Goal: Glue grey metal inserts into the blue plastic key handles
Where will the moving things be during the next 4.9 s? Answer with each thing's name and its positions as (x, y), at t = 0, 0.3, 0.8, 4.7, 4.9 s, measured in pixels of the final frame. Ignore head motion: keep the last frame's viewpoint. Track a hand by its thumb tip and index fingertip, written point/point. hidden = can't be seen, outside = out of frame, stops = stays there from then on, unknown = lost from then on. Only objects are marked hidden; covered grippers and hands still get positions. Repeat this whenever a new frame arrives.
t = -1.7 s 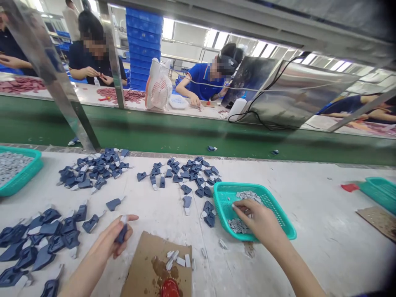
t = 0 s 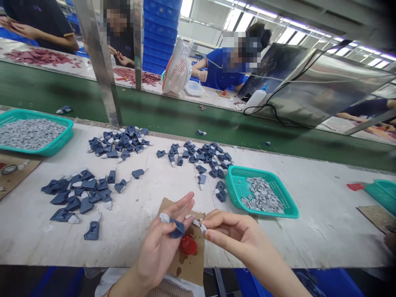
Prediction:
blue plastic key handle: (174, 226) (178, 231) (176, 232) (162, 128) (169, 130)
small grey metal insert: (202, 228) (188, 233) (184, 233) hidden hidden
left hand: (174, 219)/(186, 201) (181, 234)/(191, 205) (181, 237)/(191, 214) (172, 119)/(168, 126) (178, 130)/(173, 131)
right hand: (202, 229)/(201, 230) (192, 233)/(189, 239) (186, 235)/(179, 237) (249, 222)/(236, 217) (283, 215)/(269, 210)

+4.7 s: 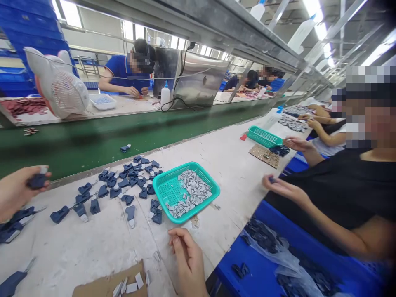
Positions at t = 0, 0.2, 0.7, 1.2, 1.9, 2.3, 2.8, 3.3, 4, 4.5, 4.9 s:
blue plastic key handle: (38, 179) (50, 177) (88, 154) (94, 157) (72, 200) (38, 265) outside outside outside outside outside
blue plastic key handle: (126, 148) (126, 148) (126, 148) (91, 153) (102, 226) (108, 221) stops
small grey metal insert: hidden hidden hidden hidden (180, 249) (180, 249) (179, 248) (171, 249) outside outside outside
left hand: (48, 162)/(56, 168) (66, 171)/(64, 173) (97, 155)/(95, 153) (103, 157)/(100, 157) (100, 230)/(106, 219) (65, 246)/(74, 231) outside outside outside outside outside
right hand: (177, 235)/(168, 234) (196, 210)/(189, 207) (185, 196)/(179, 201) (180, 195)/(179, 199) (189, 254)/(181, 252) (180, 253)/(178, 253) (181, 254)/(179, 244) (174, 250)/(174, 250) outside outside outside

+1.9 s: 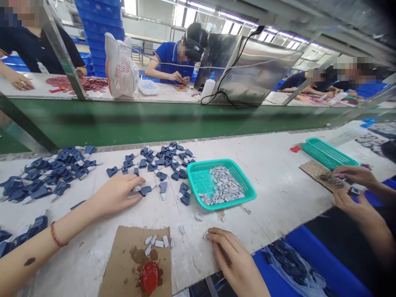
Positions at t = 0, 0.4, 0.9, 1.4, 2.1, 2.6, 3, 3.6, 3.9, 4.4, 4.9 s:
blue plastic key handle: (128, 162) (111, 199) (105, 258) (104, 266) (102, 281) (103, 284) (109, 281) (101, 279) (103, 276) (102, 275) (103, 260)
small grey metal insert: (206, 235) (206, 234) (205, 234) (197, 232) (148, 277) (148, 274) (135, 271) (128, 269) (129, 267) hidden hidden
left hand: (141, 194)/(145, 187) (126, 193)/(128, 186) (111, 243)/(119, 242) (114, 254)/(121, 244) (109, 270)/(114, 264) (108, 273)/(115, 266) (118, 275)/(120, 267) (116, 273)/(116, 266) (117, 270)/(117, 264) (115, 268)/(118, 257) (124, 259)/(124, 245)
right hand: (215, 242)/(206, 238) (206, 238)/(203, 237) (207, 239)/(205, 231) (200, 234)/(199, 234) (156, 278)/(147, 285) (155, 272)/(150, 281) (141, 269)/(138, 274) (135, 268)/(126, 275) (137, 267)/(126, 265) (122, 249)/(118, 245) (120, 239)/(122, 231)

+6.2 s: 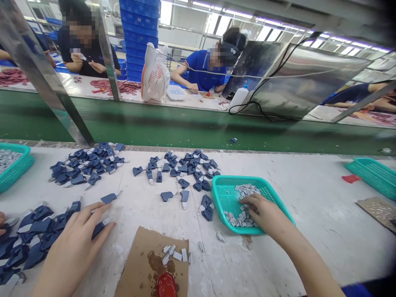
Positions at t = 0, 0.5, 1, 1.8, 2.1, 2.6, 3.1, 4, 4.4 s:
blue plastic key handle: (166, 196) (167, 196) (162, 200) (146, 236) (148, 242) (143, 251) (142, 261) (155, 274) (151, 275)
small grey metal insert: hidden hidden (243, 213) (219, 253) (219, 252) (209, 256) (165, 289) (161, 280) (154, 279)
left hand: (112, 223)/(113, 208) (164, 203)/(170, 196) (162, 203)/(166, 196) (150, 234)/(153, 226) (150, 243)/(153, 236) (143, 251)/(146, 247) (138, 267)/(143, 259) (151, 277)/(153, 267) (148, 276)/(150, 267)
right hand: (251, 206)/(239, 204) (243, 208)/(242, 211) (240, 215)/(240, 212) (229, 269)/(222, 256) (223, 261)/(221, 252) (213, 262)/(212, 259) (174, 288)/outside (166, 280)/(163, 287) (161, 278)/(155, 286)

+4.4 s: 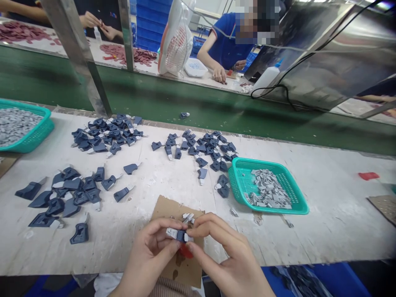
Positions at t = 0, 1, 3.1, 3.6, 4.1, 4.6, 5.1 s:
blue plastic key handle: (179, 235) (177, 234) (134, 117) (146, 122) (161, 128) (180, 135) (189, 198)
left hand: (182, 235)/(181, 228) (185, 235)/(181, 228) (143, 120)/(140, 116) (144, 100)/(140, 95) (145, 97)/(141, 99) (181, 132)/(183, 132) (199, 201)/(192, 197)
right hand: (194, 238)/(190, 242) (182, 222)/(173, 222) unknown

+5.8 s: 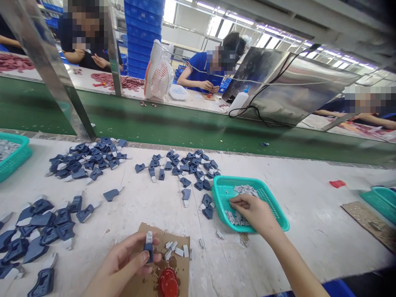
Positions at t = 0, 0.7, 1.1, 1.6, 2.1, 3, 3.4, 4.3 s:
blue plastic key handle: (148, 248) (149, 252) (143, 264) (140, 276) (147, 276) (147, 272) (148, 272) (150, 276)
small grey metal insert: hidden (231, 201) (175, 282) (169, 286) (169, 277) (155, 275) (153, 276) hidden
left hand: (150, 245)/(156, 236) (150, 247)/(150, 245) (144, 261)/(145, 257) (139, 274)/(140, 267) (147, 275)/(147, 269) (150, 273)/(148, 265) (151, 274)/(149, 266) (156, 275)/(153, 267)
right hand: (233, 202)/(230, 203) (231, 204)/(230, 204) (180, 282)/(173, 288) (175, 281)/(167, 295) (171, 277)/(166, 285) (158, 276)/(148, 275) (159, 273)/(149, 274) (154, 255)/(141, 251)

